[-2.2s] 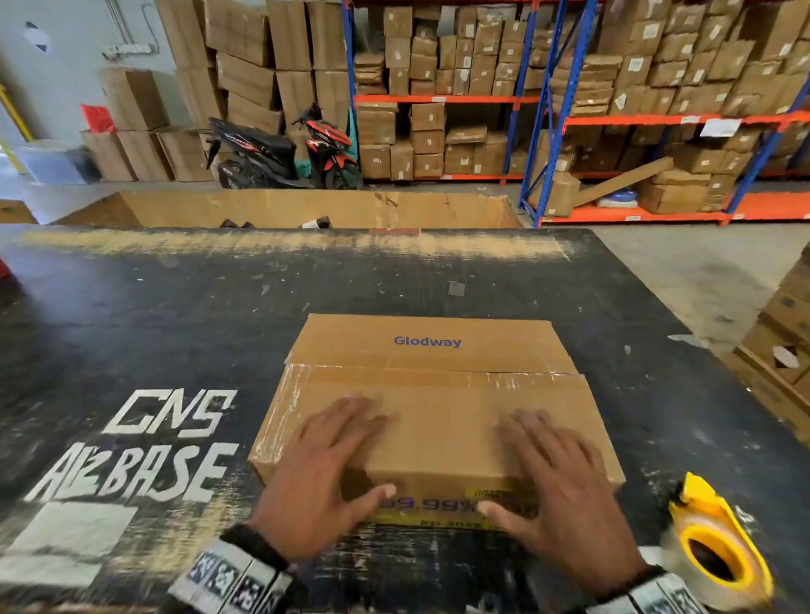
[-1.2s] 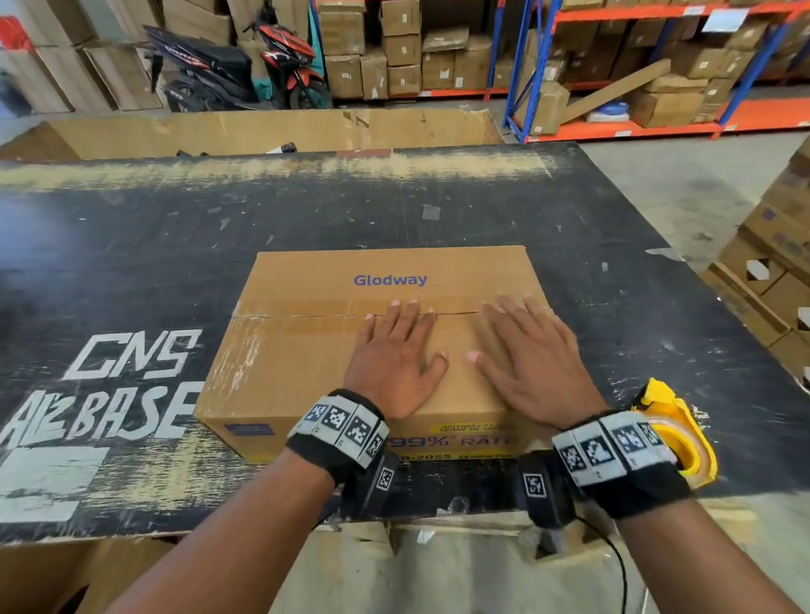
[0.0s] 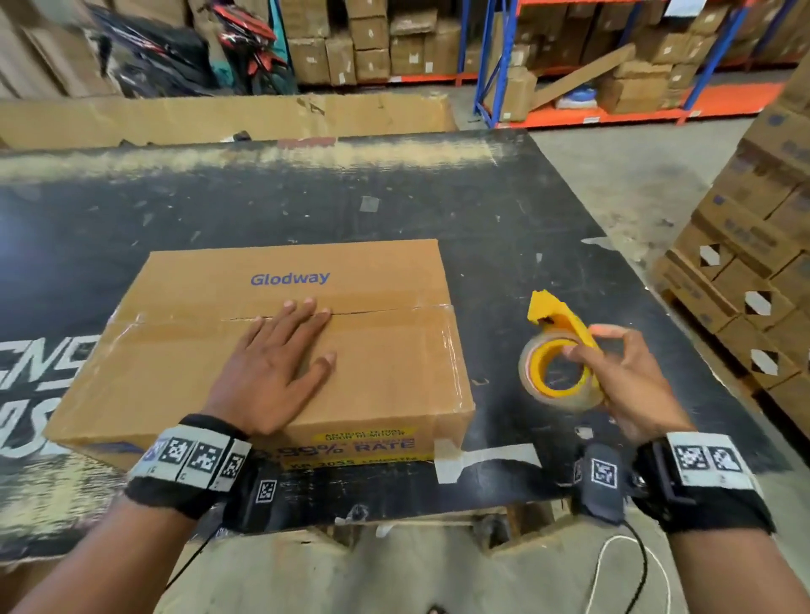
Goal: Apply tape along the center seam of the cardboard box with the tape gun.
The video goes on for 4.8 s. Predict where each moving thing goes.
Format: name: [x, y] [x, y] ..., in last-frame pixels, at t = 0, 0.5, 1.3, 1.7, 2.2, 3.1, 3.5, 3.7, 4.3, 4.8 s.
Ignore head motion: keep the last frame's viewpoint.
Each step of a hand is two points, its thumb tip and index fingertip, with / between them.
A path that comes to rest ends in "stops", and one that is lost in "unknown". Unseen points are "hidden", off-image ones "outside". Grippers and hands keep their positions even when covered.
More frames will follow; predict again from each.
Glodway cardboard box: [278, 352] [278, 353] [225, 360] [209, 354] [209, 354] [241, 345] [282, 354] [308, 354] [308, 349] [297, 353]
yellow tape gun: [559, 354] [392, 264] [69, 272] [44, 280] [30, 281] [11, 294] [219, 276] [238, 280] [351, 277] [545, 294]
left hand: [329, 354]/[327, 308] [329, 355]/[323, 308] [126, 352]/[143, 313] [90, 280]/[110, 263] [68, 298]/[74, 278] [132, 357]/[130, 297] [134, 354]/[137, 299] [138, 353]/[138, 297] [321, 368]/[298, 299] [331, 360]/[302, 299]
right hand: [564, 348]/[583, 331] [390, 274]/[396, 232] [156, 295]/[168, 260] [153, 303]/[149, 264] [145, 304]/[140, 244] [120, 311]/[100, 267] [309, 308]/[282, 261] [309, 300]/[283, 262] [352, 299]/[312, 268] [526, 317]/[490, 295]

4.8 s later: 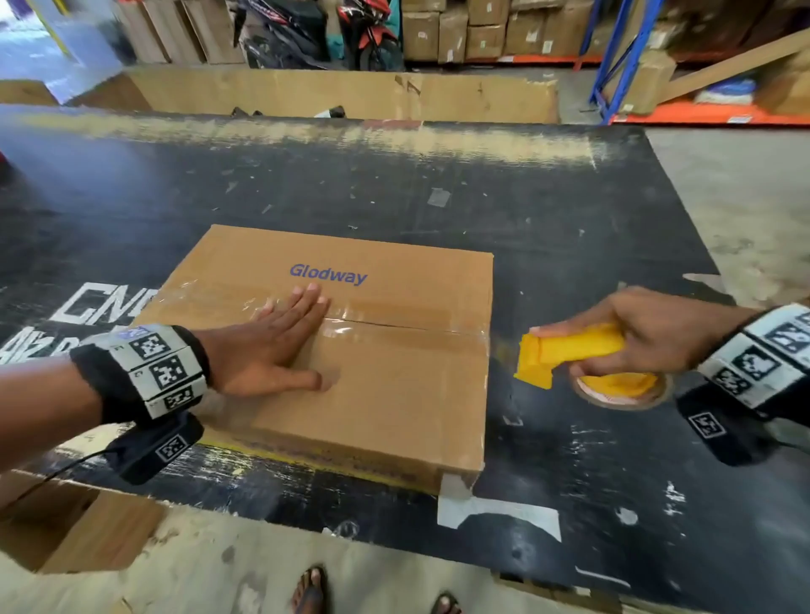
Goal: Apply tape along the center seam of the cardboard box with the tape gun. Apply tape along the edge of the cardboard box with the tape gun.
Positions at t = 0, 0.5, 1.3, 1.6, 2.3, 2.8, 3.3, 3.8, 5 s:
yellow tape gun: [592, 363] [585, 401] [666, 394] [592, 380] [405, 413] [435, 341] [438, 352] [421, 371] outside
left hand: [330, 381]/[327, 300] [458, 374]/[491, 335] [626, 290]/[648, 289] [571, 281]/[599, 274] [459, 164]/[480, 147] [475, 232]/[489, 224] [479, 236]/[502, 229] [453, 319]/[495, 261] [467, 493]/[524, 481]
right hand: [571, 373]/[531, 337] [560, 407]/[528, 377] [640, 408]/[723, 332] [558, 395]/[656, 329] [364, 416]/[460, 327] [399, 336]/[485, 284] [401, 346]/[482, 298] [384, 369]/[465, 312] outside/[537, 584]

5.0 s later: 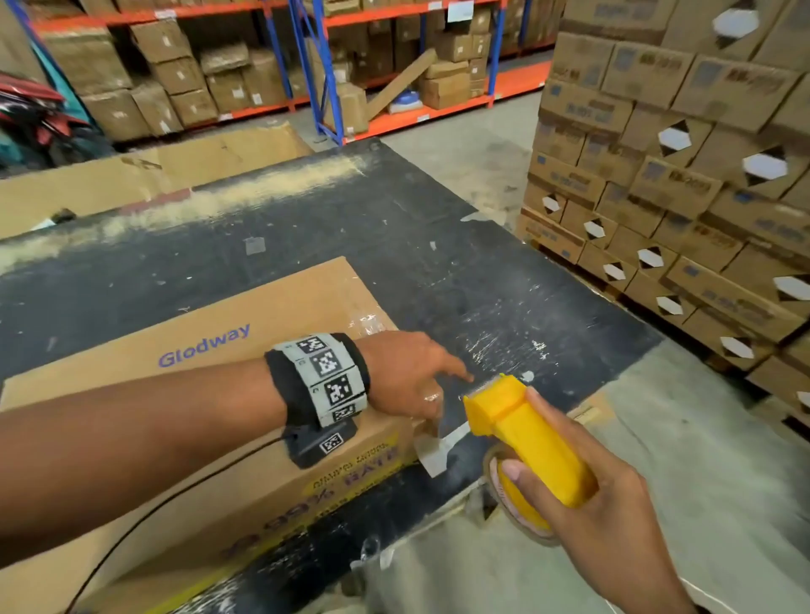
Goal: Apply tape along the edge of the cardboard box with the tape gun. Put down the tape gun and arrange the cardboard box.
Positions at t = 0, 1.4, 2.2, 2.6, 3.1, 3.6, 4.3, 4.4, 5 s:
Glodway cardboard box: [221, 424] [267, 402] [267, 402] [267, 402] [273, 406] [281, 406] [253, 420] [248, 422] [234, 432]
yellow tape gun: [528, 453] outside outside outside outside outside outside outside [453, 486]
left hand: [444, 410]/[469, 381] outside [39, 365]/[75, 345] outside/[33, 364] [5, 398]/[40, 369] [9, 400]/[41, 367] outside/[41, 562] outside/[44, 562] [367, 478]/[372, 408]
right hand: [506, 478]/[518, 405] outside outside outside unknown

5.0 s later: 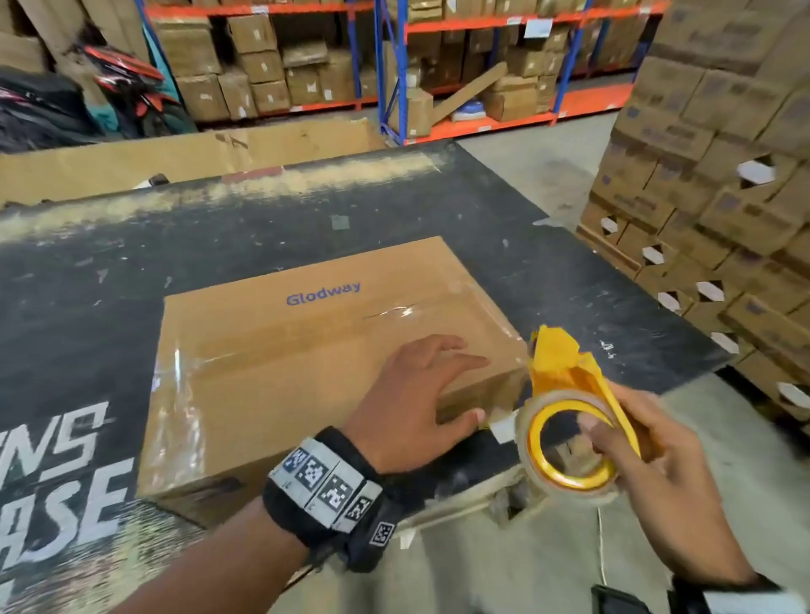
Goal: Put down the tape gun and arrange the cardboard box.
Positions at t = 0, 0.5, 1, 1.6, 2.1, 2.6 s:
yellow tape gun: [572, 415] [580, 351] [563, 359] stops
left hand: [481, 409]/[487, 354] [522, 379]/[519, 343] [540, 385]/[522, 335] [221, 431]/[195, 402] [189, 432]/[171, 390] [189, 432]/[174, 390]
right hand: [580, 423]/[577, 382] [587, 353]/[582, 339] [566, 357]/[571, 342] [467, 350]/[466, 316] [443, 352]/[448, 321] [446, 352]/[450, 321]

